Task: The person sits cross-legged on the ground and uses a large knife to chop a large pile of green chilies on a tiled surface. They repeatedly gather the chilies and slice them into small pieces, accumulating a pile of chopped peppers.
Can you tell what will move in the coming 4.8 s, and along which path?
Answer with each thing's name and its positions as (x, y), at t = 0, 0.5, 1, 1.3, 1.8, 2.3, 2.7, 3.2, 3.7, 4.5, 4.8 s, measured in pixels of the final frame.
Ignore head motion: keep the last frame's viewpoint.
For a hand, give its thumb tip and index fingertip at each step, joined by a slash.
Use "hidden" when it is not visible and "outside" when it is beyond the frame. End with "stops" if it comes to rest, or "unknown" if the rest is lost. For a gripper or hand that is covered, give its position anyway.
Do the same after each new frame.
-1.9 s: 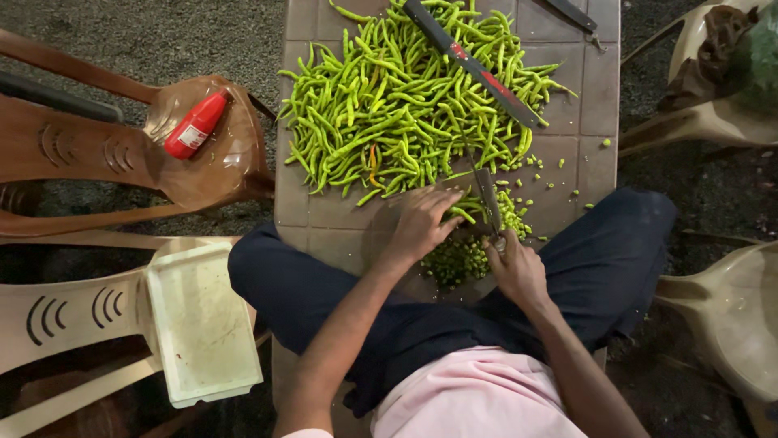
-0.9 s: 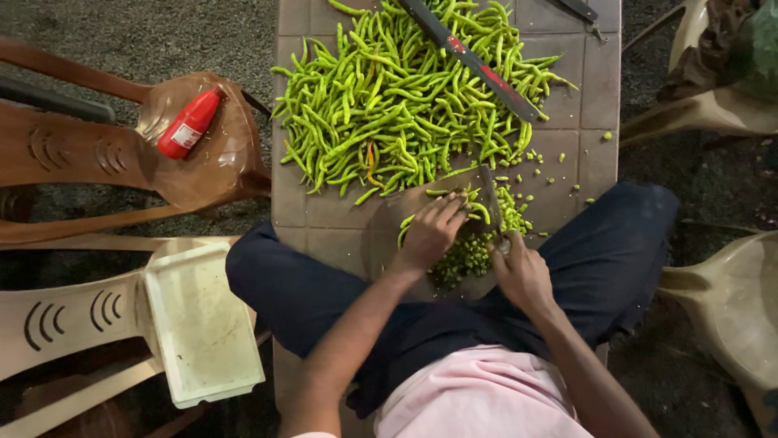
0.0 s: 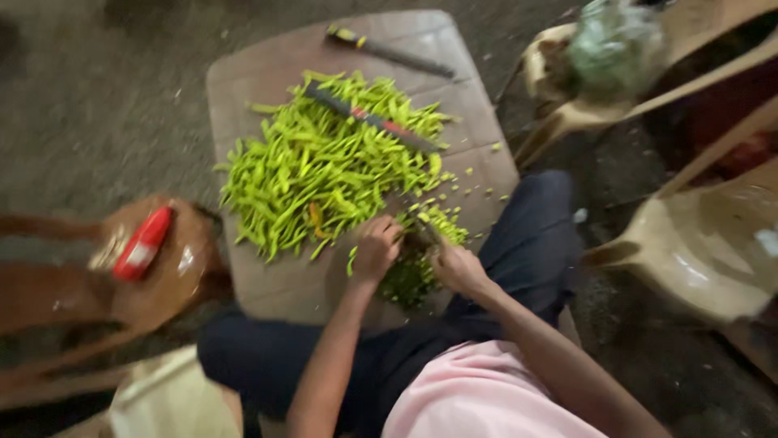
long knife with pale handle: (428, 234) (404, 227) (414, 223) (428, 238) (419, 237) (411, 237) (411, 238) (414, 238) (419, 247) (406, 235) (412, 246)
handful of green chilies: (401, 229) (385, 219) (400, 217) (409, 229) (401, 229) (394, 232) (392, 238) (396, 239) (395, 244) stops
left hand: (398, 243)/(400, 231) (380, 240)/(388, 225) (393, 233)/(404, 217) (414, 236)/(409, 221) (400, 244)/(402, 237) (396, 247)/(398, 241) (392, 253)/(395, 234) (390, 254)/(397, 240) (391, 259)/(394, 249) (393, 262)/(392, 252) (397, 256)/(394, 252)
right hand: (432, 258)/(440, 244) (418, 250)/(430, 246) (424, 253)/(434, 231) (437, 260)/(448, 253) (437, 273)/(447, 259) (429, 271)/(435, 249) (429, 270)/(435, 248) (432, 266)/(443, 257) (444, 281)/(451, 272) (436, 271)/(442, 259) (430, 284)/(434, 263)

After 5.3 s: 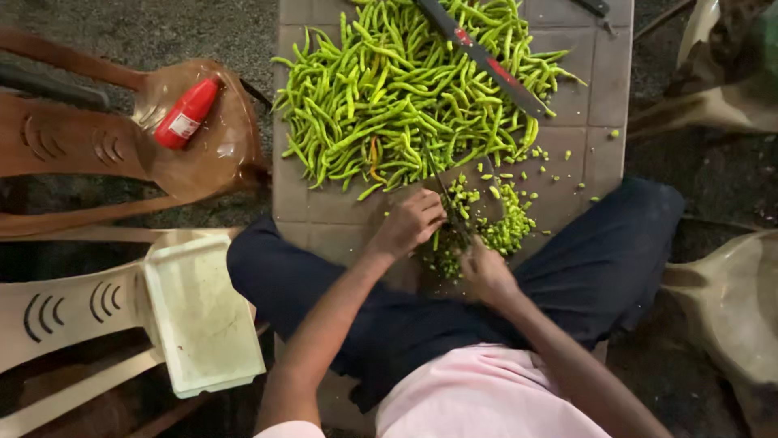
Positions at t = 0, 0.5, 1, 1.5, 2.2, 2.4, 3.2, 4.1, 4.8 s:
long knife with pale handle: (451, 212) (451, 212) (440, 208) (454, 187) (446, 182) (450, 179) (441, 211) (456, 217) (465, 215)
left hand: (443, 224)/(442, 216) (431, 228)/(437, 215) (439, 225)/(435, 218) (446, 222)/(439, 199) (430, 234)/(432, 213) (424, 238)/(433, 215) (428, 228)/(429, 222) (435, 229)/(438, 222) (434, 232)/(436, 215)
right hand: (459, 260)/(471, 248) (468, 261)/(478, 247) (451, 256)/(463, 234) (446, 237)/(458, 223) (444, 231)/(452, 217) (449, 227)/(458, 217) (457, 264)/(468, 249) (458, 260)/(470, 242) (474, 255)/(486, 246)

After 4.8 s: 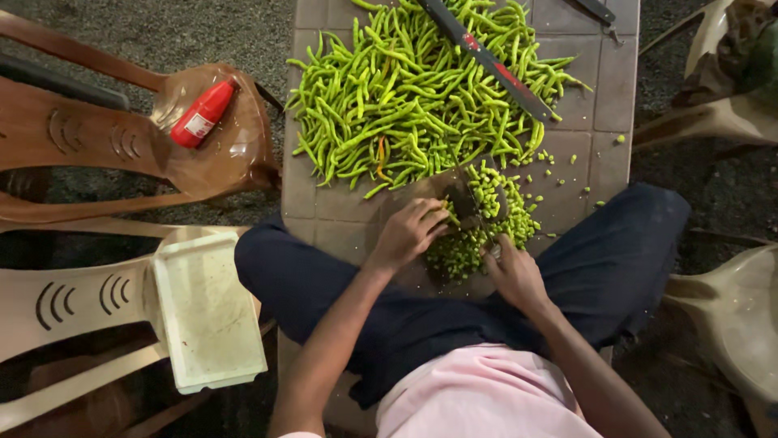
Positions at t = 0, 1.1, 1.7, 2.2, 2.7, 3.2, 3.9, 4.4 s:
long knife with pale handle: (475, 213) (457, 219) (451, 205) (466, 211) (457, 210) (459, 211) (447, 207) (461, 202)
right hand: (483, 254)/(496, 245) (469, 263)/(480, 248) (460, 253)/(471, 238) (477, 255)/(491, 247) (469, 249)/(481, 235) (479, 259)/(489, 253) (453, 245)/(463, 229) (470, 245)/(481, 235)

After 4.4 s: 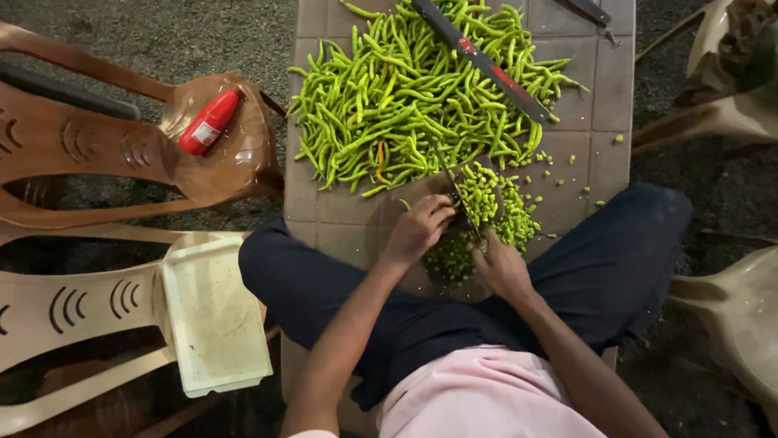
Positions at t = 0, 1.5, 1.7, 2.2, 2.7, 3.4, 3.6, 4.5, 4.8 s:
long knife with pale handle: (463, 206) (456, 217) (457, 210) (451, 206) (465, 214) (460, 219) (454, 210) (446, 208) (461, 211)
left hand: (449, 223)/(452, 212) (433, 225)/(445, 217) (428, 228)/(443, 214) (436, 228)/(445, 216) (436, 217)/(450, 210) (441, 229)/(446, 216) (440, 221)/(445, 218) (434, 228)/(444, 219) (431, 221)/(441, 214)
right hand: (472, 249)/(484, 239) (464, 259)/(478, 243) (470, 255)/(484, 245) (465, 251)/(476, 244) (481, 261)/(493, 252) (478, 259)/(485, 245) (459, 246)/(473, 230) (457, 249)/(467, 235) (471, 253)/(483, 240)

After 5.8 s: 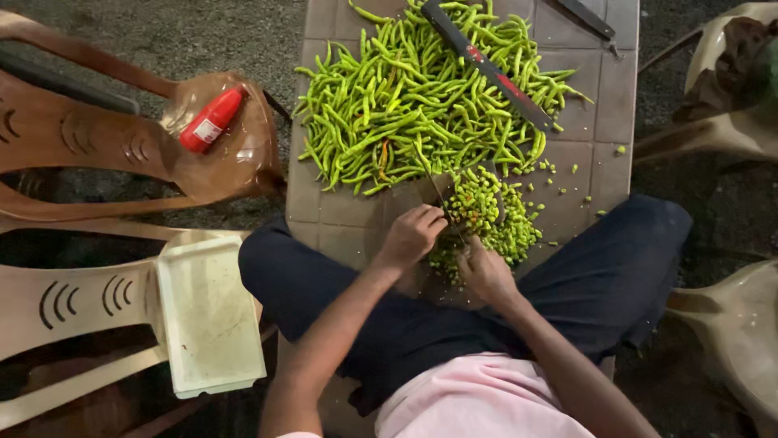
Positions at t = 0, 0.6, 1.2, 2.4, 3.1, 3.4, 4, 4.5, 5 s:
long knife with pale handle: (446, 209) (451, 218) (455, 215) (446, 218) (443, 214) (444, 214) (471, 205) (518, 201) (523, 195)
left hand: (436, 229)/(444, 221) (430, 231)/(442, 222) (434, 224)/(446, 216) (431, 224)/(437, 220) (426, 225)/(438, 218) (427, 222)/(436, 217) (440, 235)/(440, 191) (442, 246)/(432, 180) (421, 178)/(416, 138)
right hand: (460, 258)/(472, 238) (465, 262)/(477, 249) (463, 256)/(474, 241) (455, 260)/(467, 238) (455, 260)/(466, 242) (454, 259)/(464, 245) (476, 251)/(484, 246) (507, 243)/(511, 249) (511, 242)/(512, 242)

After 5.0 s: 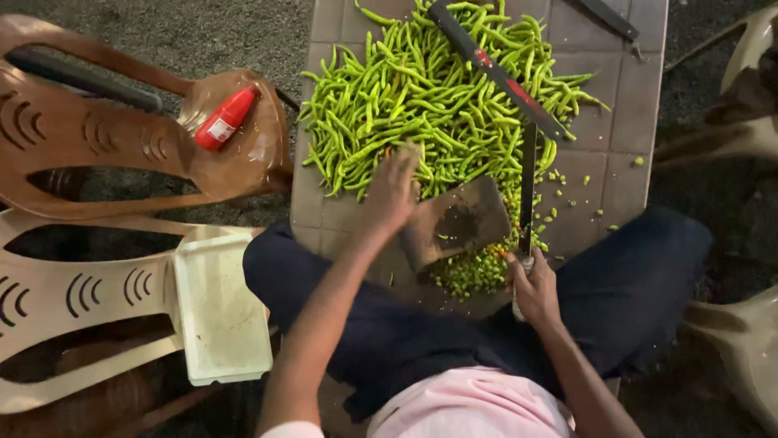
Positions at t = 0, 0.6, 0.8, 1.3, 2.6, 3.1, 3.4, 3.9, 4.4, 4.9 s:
long knife with pale handle: (526, 209) (528, 202) (530, 202) (532, 202) (531, 201) (518, 204) (498, 211) (501, 220) (489, 218) (487, 221)
handful of green chilies: hidden hidden (397, 102) (416, 89) (464, 207) (465, 206) (468, 211) stops
left hand: (422, 187)/(418, 147) (410, 142)/(401, 86) (409, 135)/(399, 106) (430, 104)/(422, 94) (455, 235)/(458, 180) (459, 227)/(465, 186) (456, 228)/(466, 192) (462, 234)/(466, 190) (449, 227)/(465, 213) (452, 229)/(462, 216)
right hand: (511, 258)/(513, 257) (507, 252)/(510, 255) (508, 250)/(510, 252) (512, 250)/(514, 249) (510, 249)/(514, 247) (504, 252)/(513, 246) (498, 261)/(513, 252) (498, 261)/(511, 252) (493, 262)/(509, 255) (486, 256)/(501, 251)

